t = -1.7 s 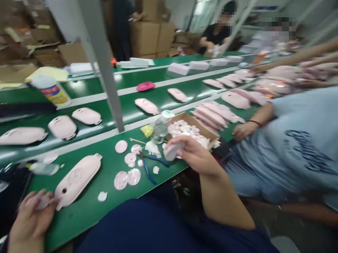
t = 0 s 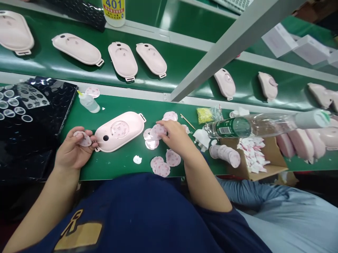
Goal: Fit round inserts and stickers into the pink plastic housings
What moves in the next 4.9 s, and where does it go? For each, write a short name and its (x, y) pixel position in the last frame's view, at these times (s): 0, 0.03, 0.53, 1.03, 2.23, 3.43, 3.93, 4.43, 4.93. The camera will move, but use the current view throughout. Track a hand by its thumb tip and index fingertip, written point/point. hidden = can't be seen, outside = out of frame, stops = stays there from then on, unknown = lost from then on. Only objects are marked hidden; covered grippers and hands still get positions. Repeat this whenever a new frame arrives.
right hand: (161, 134)/(156, 122) (162, 133)/(156, 123) (167, 133)/(162, 122) (169, 142)/(164, 120) (163, 135)/(161, 134) (161, 127)/(158, 122) (159, 127)/(161, 126) (162, 126)/(166, 134) (166, 134)/(163, 132)

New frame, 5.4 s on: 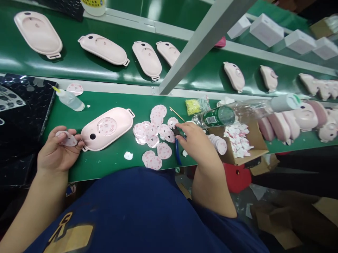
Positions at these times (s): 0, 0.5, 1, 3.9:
left hand: (70, 135)/(62, 129) (70, 135)/(62, 129) (67, 134)/(60, 129) (75, 126)/(66, 125)
right hand: (179, 134)/(174, 125) (164, 137)/(161, 124) (151, 136)/(134, 131) (145, 141)/(133, 138)

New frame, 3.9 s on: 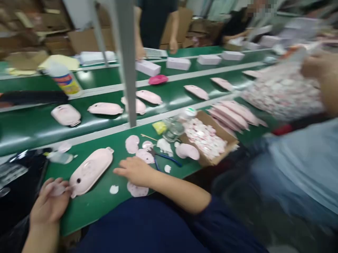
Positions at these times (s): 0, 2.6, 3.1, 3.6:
round pink patterned insert: (57, 189) (52, 194) (51, 197) (48, 201)
left hand: (62, 179)/(54, 181) (56, 186)/(54, 185) (54, 190)/(50, 188) (50, 193)/(54, 190)

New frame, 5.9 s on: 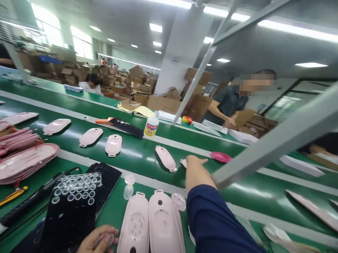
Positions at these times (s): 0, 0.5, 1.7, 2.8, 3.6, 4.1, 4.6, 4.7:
round pink patterned insert: hidden (105, 238) (109, 244) (122, 247) outside outside outside outside
pink oval housing: hidden hidden (147, 226) (166, 238) (170, 244) stops
pink oval housing: (165, 158) (165, 158) (137, 229) (142, 228) stops

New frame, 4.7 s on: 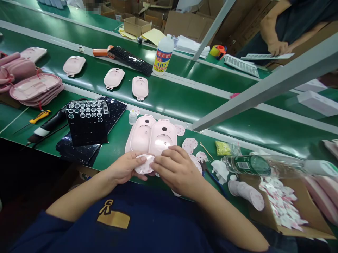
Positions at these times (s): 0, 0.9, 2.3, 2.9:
round pink patterned insert: (145, 164) (117, 135) (117, 131) (121, 129)
left hand: (149, 158)/(154, 157) (120, 130)/(121, 129) (120, 124)/(120, 124) (125, 126)/(128, 122)
right hand: (158, 168)/(151, 165) (146, 83)/(146, 81) (139, 90)/(137, 90) (128, 130)/(127, 131)

